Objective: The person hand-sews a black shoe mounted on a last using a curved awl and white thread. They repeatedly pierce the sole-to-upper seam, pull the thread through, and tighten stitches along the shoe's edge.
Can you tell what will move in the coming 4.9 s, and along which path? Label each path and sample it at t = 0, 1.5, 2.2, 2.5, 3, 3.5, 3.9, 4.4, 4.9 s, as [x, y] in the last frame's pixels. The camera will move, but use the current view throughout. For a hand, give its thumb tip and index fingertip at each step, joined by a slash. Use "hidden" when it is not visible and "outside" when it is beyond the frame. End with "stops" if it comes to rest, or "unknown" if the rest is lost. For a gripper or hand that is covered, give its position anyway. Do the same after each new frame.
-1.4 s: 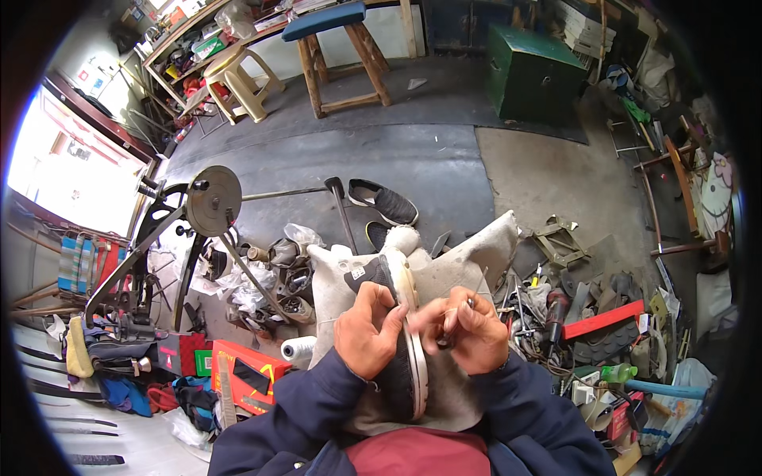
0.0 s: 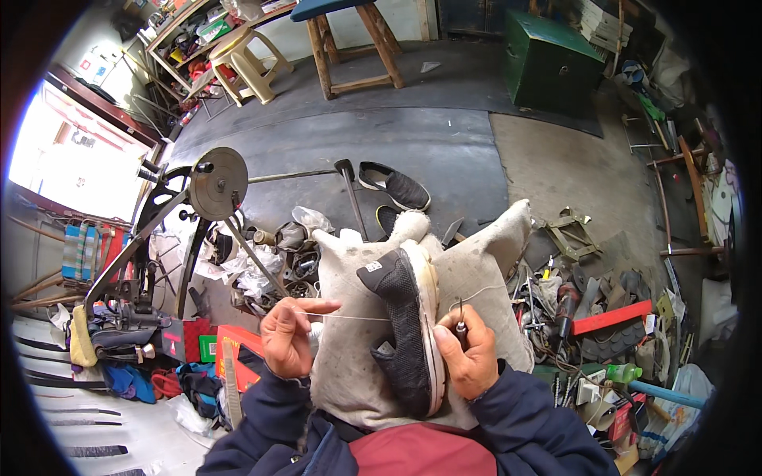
black sneaker with white sole: [411, 327] [401, 328] [402, 326] [403, 327] [406, 328] [415, 322] [426, 311] stops
curved sewing awl: [461, 326] [437, 327] [449, 354] [448, 354] [450, 337] [453, 335] [462, 326] [465, 320] [471, 315]
white sewing thread: [355, 318] [455, 307] [455, 307] [455, 307] [455, 307] [455, 307] [455, 307] [455, 307] [400, 312]
left hand: [284, 305]/[308, 328] [286, 330]/[269, 309] [412, 346]/[415, 326] [414, 343]/[417, 321] [422, 347]/[426, 310] [427, 343]/[436, 307] [440, 334]/[441, 304] [442, 330]/[445, 305] [409, 319]/[398, 314]
right hand: [437, 331]/[443, 332] [427, 333]/[436, 332] [454, 367]/[443, 336] [453, 366]/[439, 338] [458, 345]/[434, 336] [453, 343]/[437, 336] [457, 335]/[449, 326] [456, 330]/[454, 323] [462, 320]/[462, 313]

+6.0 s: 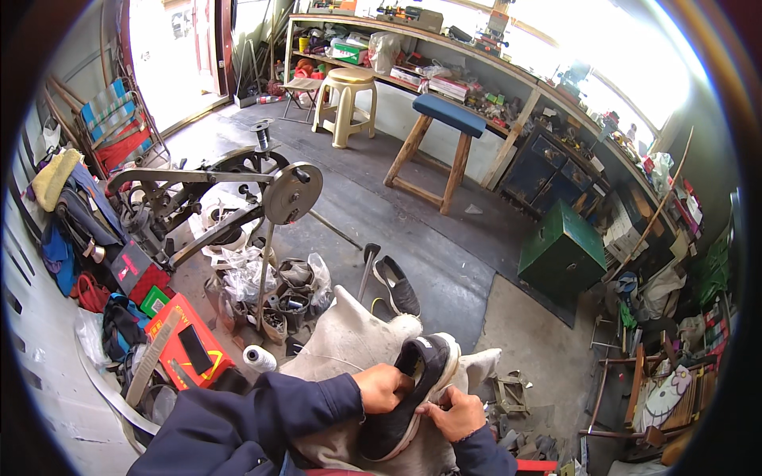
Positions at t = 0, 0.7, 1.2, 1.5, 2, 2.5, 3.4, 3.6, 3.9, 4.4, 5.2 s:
black sneaker with white sole: [416, 393] [416, 390] [411, 392] [405, 389] [396, 389] [405, 383] [402, 390] stops
curved sewing awl: [438, 406] [441, 424] [431, 425] [437, 424] [430, 401] [423, 415] [462, 412] [428, 407] [446, 405] [408, 414] [422, 413]
white sewing thread: [351, 365] [338, 362] [437, 410] [431, 411] [364, 368] [419, 397] [427, 393] [411, 387] [413, 385] [356, 355] [346, 365]
left hand: [399, 396]/[409, 395] [423, 413]/[413, 377] [425, 402]/[396, 402] [421, 398]/[398, 400] [359, 344]/[353, 361] [408, 404]/[417, 399] [406, 384]/[405, 380] [405, 384]/[404, 381] [402, 380]/[403, 379] [317, 274]/[333, 284] [317, 341]/[314, 321]
right hand: [417, 408]/[446, 408] [450, 434]/[438, 395] [427, 431]/[430, 445] [433, 425]/[436, 441] [400, 410]/[427, 405] [416, 419]/[422, 410] [449, 413]/[455, 399] [419, 406]/[421, 399] [433, 409]/[428, 415] [397, 413]/[408, 418] [411, 411]/[416, 411]

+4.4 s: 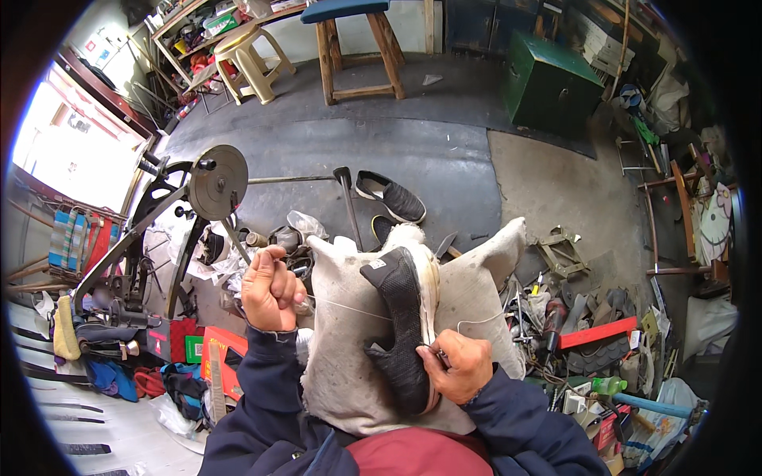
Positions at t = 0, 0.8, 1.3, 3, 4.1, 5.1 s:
black sneaker with white sole: [410, 324] [409, 327] [403, 325] [423, 322] [432, 315] [436, 316]
curved sewing awl: [436, 349] [451, 343] [468, 355] [455, 338] [471, 329] [469, 329]
white sewing thread: [351, 307] [348, 321] [464, 318] [464, 318] [397, 324] [342, 321]
left hand: [260, 252]/[282, 251] [305, 314]/[291, 295] [412, 351]/[410, 336] [432, 349]/[437, 311] [385, 314]/[392, 322] [430, 344]/[420, 340]
right hand: [423, 352]/[438, 354] [436, 346]/[443, 343] [470, 363]/[461, 333] [444, 347]/[435, 342] [459, 334]/[457, 325] [446, 341]/[482, 325]

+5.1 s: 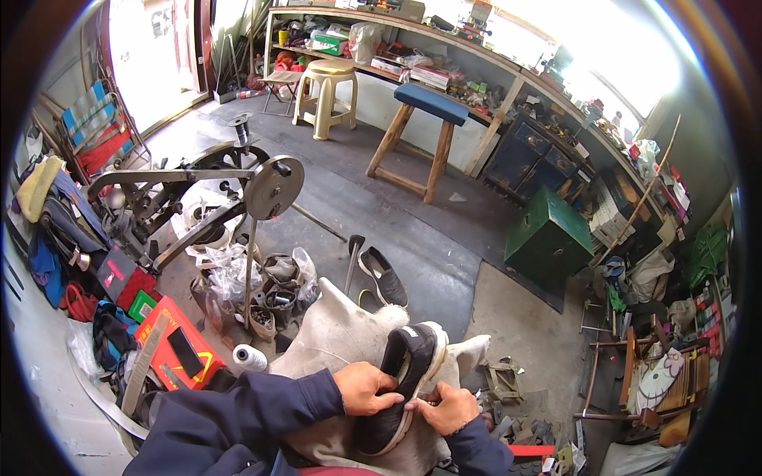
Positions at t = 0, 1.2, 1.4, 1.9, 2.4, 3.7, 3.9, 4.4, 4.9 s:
black sneaker with white sole: [407, 383] [403, 385] [401, 384] [392, 383] stops
curved sewing awl: [427, 402] [423, 425] [424, 424] [425, 405] [423, 403] [430, 412] [533, 400] [426, 405] [413, 415]
white sewing thread: [333, 357] [431, 399] [430, 397] [422, 393] [365, 373] [396, 397] [451, 388] [401, 388] [362, 373]
left hand: [400, 400]/[388, 397] [417, 397]/[378, 402] [413, 395]/[374, 402] [384, 374]/[358, 381] [334, 315]/[337, 337] [395, 383]/[392, 379] [394, 383]/[392, 379] [393, 376]/[393, 373] [364, 332]/[372, 337]
right hand: [407, 405]/[437, 403] [422, 429]/[423, 441] [423, 428]/[426, 442] [396, 410]/[419, 409] [400, 408]/[423, 400] [420, 416]/[419, 411] [551, 396]/[543, 389] [420, 406]/[421, 404] [399, 412]/[410, 419]

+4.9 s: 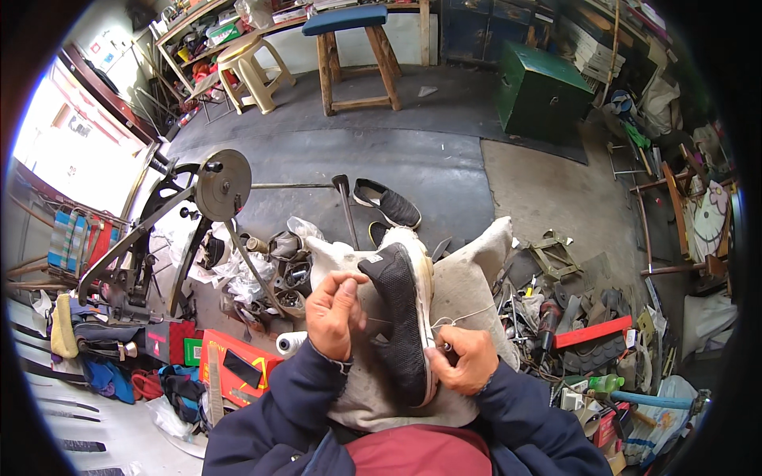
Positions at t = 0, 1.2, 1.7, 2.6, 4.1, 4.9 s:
black sneaker with white sole: [405, 319] [401, 324] [402, 318] [401, 320] [421, 314] [419, 304]
curved sewing awl: [445, 346] [436, 358] [462, 346] [445, 360] [457, 333] [458, 326]
white sewing thread: [376, 319] [450, 328] [450, 328] [450, 328] [450, 328] [397, 310]
left hand: [349, 280]/[362, 280] [296, 300]/[287, 277] [413, 355]/[389, 351] [419, 349]/[419, 327] [432, 344]/[435, 324] [365, 301]/[371, 316]
right hand: [429, 349]/[444, 353] [414, 355]/[441, 361] [441, 345]/[455, 351] [452, 373]/[439, 347] [447, 342]/[444, 335] [448, 331]/[449, 322]

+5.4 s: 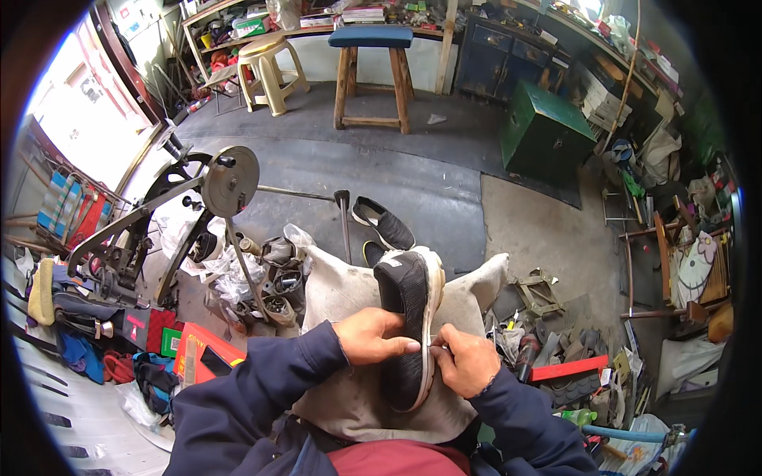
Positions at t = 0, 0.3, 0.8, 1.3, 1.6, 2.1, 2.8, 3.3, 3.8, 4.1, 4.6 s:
curved sewing awl: [442, 345] [448, 348] [452, 348] [485, 356] [441, 362] [449, 374] [436, 347] [440, 349] [446, 355] [561, 328] [454, 351]
white sewing thread: [348, 328] [325, 327] [321, 329] [461, 350] [433, 359] [443, 361] [428, 340] [371, 327] [429, 346] [477, 334] [430, 343]
left hand: [416, 349]/[405, 342] [414, 356]/[389, 354] [419, 353]/[399, 357] [418, 350]/[414, 332] [426, 362]/[417, 315] [431, 345]/[403, 354] [372, 324]/[346, 338] [353, 323]/[358, 336] [410, 348]/[410, 342] [409, 340]/[408, 335] [408, 341]/[408, 335]
right hand: [437, 350]/[441, 344] [430, 355]/[441, 348] [430, 359]/[462, 347] [476, 363]/[486, 359] [448, 370]/[432, 338] [448, 381]/[453, 394] [408, 364]/[436, 355] [417, 363]/[440, 350] [445, 361]/[443, 351] [580, 322]/[567, 324] [444, 352]/[448, 352]

